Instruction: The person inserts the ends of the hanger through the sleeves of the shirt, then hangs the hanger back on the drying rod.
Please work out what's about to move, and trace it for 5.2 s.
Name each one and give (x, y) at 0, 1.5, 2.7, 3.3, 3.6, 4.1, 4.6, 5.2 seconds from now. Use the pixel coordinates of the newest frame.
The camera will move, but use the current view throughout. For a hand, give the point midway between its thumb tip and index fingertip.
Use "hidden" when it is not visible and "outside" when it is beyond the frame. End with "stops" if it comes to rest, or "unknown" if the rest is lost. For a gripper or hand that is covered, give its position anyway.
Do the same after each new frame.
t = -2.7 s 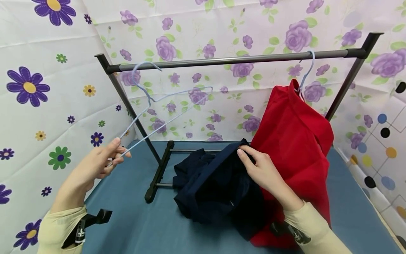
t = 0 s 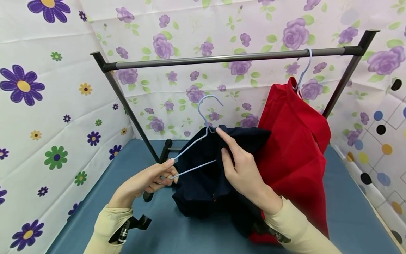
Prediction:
light blue wire hanger: (208, 133) (192, 143) (224, 156) (225, 160) (226, 159) (229, 157) (234, 148) (241, 145)
navy blue shirt: (214, 173) (221, 176) (224, 188) (227, 191) (227, 191) (226, 190) (226, 188) (227, 186)
left hand: (173, 171) (164, 182) (183, 187) (180, 186) (182, 182) (185, 181) (186, 176) (174, 161)
right hand: (217, 141) (247, 141) (226, 159) (236, 162) (236, 161) (230, 159) (234, 157) (241, 153)

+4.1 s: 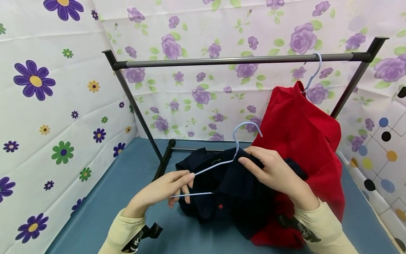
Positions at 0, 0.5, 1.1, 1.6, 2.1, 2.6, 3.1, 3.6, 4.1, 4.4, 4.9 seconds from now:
light blue wire hanger: (235, 157) (240, 149) (248, 146) (253, 143) (252, 141) (251, 142) (248, 142) (248, 138) (245, 138) (249, 138) (246, 141)
navy blue shirt: (232, 190) (232, 188) (233, 186) (232, 184) (229, 185) (228, 185) (226, 185) (226, 180) (227, 179) (229, 179) (223, 182)
left hand: (190, 180) (192, 175) (180, 160) (190, 167) (174, 171) (166, 171) (161, 163) (176, 170) (205, 176) (209, 173) (184, 161)
right hand: (236, 159) (241, 157) (247, 154) (249, 150) (247, 148) (246, 149) (244, 148) (244, 143) (241, 144) (243, 144) (239, 147)

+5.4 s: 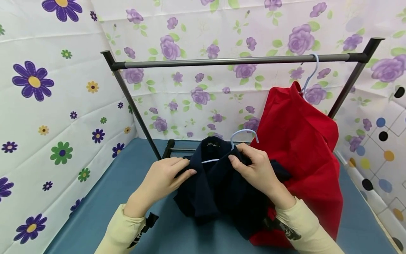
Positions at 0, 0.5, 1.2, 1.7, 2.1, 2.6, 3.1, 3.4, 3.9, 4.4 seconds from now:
light blue wire hanger: (232, 150) (216, 149) (194, 139) (182, 125) (172, 101) (184, 90) (212, 87) (227, 91) (252, 85) (271, 83)
navy blue shirt: (221, 185) (217, 183) (215, 177) (212, 170) (207, 152) (212, 147) (223, 147) (230, 153) (243, 152) (245, 146)
left hand: (187, 173) (177, 169) (162, 160) (152, 151) (149, 134) (168, 125) (199, 123) (218, 123) (251, 120) (272, 121)
right hand: (228, 154) (229, 153) (256, 148) (260, 138) (261, 137) (245, 148) (240, 162) (242, 164) (245, 167) (261, 169)

